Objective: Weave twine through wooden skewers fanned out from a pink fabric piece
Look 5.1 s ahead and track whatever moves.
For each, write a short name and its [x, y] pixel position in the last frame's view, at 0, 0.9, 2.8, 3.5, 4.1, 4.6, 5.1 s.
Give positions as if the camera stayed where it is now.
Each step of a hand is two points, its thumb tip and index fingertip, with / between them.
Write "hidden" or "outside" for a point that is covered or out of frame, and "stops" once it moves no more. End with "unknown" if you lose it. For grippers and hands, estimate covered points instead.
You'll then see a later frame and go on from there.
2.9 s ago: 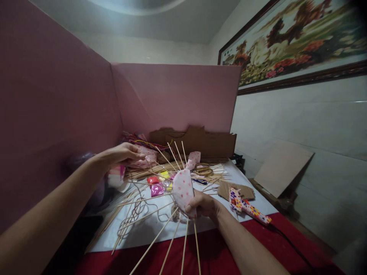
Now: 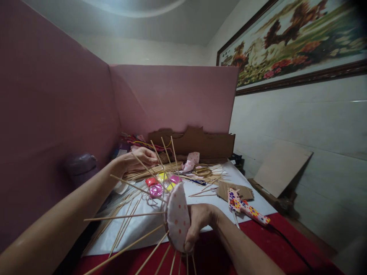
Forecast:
pink dotted fabric semicircle with skewers: [177, 217] [172, 221] [184, 182] [196, 170] [167, 168] [155, 178] [152, 180]
jute twine: [154, 199] [154, 184] [173, 214] [169, 215] [169, 215] [166, 215] [173, 209]
left hand: [157, 164]/[155, 165] [159, 144]/[151, 145] [179, 191]/[179, 193] [180, 190]/[178, 184] [161, 166]/[164, 162] [154, 173]/[159, 170] [161, 180]/[167, 175]
right hand: [193, 257]/[182, 244] [190, 260]/[181, 243] [176, 193]/[175, 191] [186, 176]/[187, 177] [175, 185]/[175, 195] [164, 206]/[169, 218] [162, 220]/[170, 228]

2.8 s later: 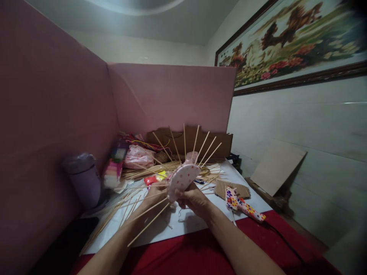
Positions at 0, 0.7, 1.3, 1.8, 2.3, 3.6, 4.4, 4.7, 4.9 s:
pink dotted fabric semicircle with skewers: [182, 180] [194, 169] [166, 167] [153, 177] [151, 179] [143, 174] [145, 179] stops
jute twine: [171, 212] [167, 213] [167, 213] [165, 214] [171, 208] [163, 207] stops
left hand: [178, 190]/[177, 192] [179, 189]/[177, 183] [159, 165]/[163, 161] [153, 172]/[157, 169] [160, 179]/[165, 174] [151, 173]/[160, 168] [158, 178]/[158, 169] stops
right hand: [175, 192]/[174, 190] [184, 175]/[185, 176] [174, 184]/[173, 194] [162, 204]/[168, 217] [160, 219]/[168, 227] [162, 202]/[166, 206] [167, 195]/[173, 202] stops

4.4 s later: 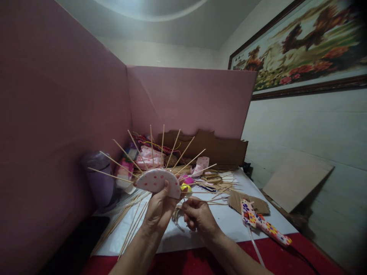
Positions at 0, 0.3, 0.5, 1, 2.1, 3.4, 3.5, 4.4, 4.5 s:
pink dotted fabric semicircle with skewers: [158, 182] [158, 182] [158, 182] [157, 182] [175, 185] [182, 183] [182, 183] [183, 182] [186, 181]
left hand: [172, 183]/[171, 172] [171, 182]/[171, 172] [170, 181]/[171, 172] [170, 180]/[170, 170] [173, 186]/[170, 180] [169, 188]/[159, 184] [170, 188]/[159, 184] [163, 186]/[162, 185] [169, 190]/[166, 186]
right hand: [181, 202]/[186, 209] [182, 202]/[187, 209] [181, 201]/[187, 209] [180, 203]/[181, 209] [196, 191]/[199, 199] [200, 189]/[202, 198] stops

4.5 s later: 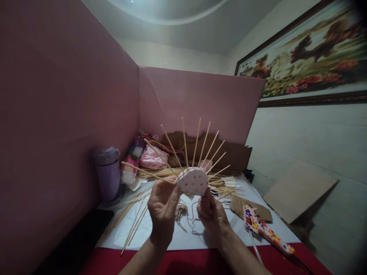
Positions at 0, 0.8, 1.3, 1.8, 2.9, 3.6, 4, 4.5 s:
pink dotted fabric semicircle with skewers: [193, 181] [194, 184] [190, 185] [175, 188] [163, 182] [163, 179] [165, 177] [168, 177]
left hand: [178, 188]/[174, 183] [176, 190]/[176, 186] [185, 189]/[181, 179] unknown
right hand: [207, 189]/[209, 199] [209, 189]/[210, 200] [205, 190]/[207, 202] [194, 196]/[195, 205] [189, 198]/[191, 208] [191, 196]/[191, 200] [189, 197]/[189, 202] [188, 198]/[188, 203]

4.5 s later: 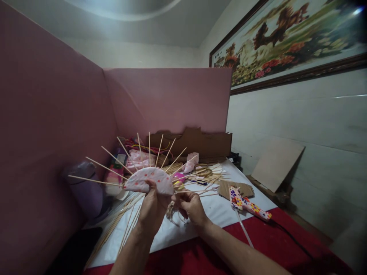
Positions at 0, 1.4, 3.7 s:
pink dotted fabric semicircle with skewers: [149, 181] [149, 179] [173, 187]
jute twine: [173, 209] hidden [138, 219]
right hand: [172, 197]/[174, 201] [149, 193]/[144, 180] [164, 204]/[154, 196]

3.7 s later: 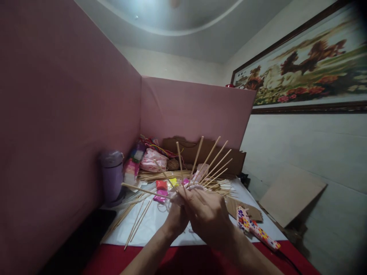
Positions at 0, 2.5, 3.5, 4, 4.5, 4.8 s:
pink dotted fabric semicircle with skewers: [192, 189] [179, 188] [168, 181] [172, 180] [174, 181] [178, 182]
jute twine: [163, 206] [189, 223] [190, 215] [189, 213] [193, 215] [199, 217]
left hand: [195, 192]/[202, 196] [189, 190]/[192, 192] [183, 182]/[186, 182] [180, 180]/[191, 181] [180, 180]/[192, 183] [183, 181]/[195, 184]
right hand: [186, 200]/[178, 192] [196, 210]/[193, 208] [195, 205]/[197, 213] [194, 210]/[193, 219] [195, 208]/[195, 217] [200, 202]/[196, 206]

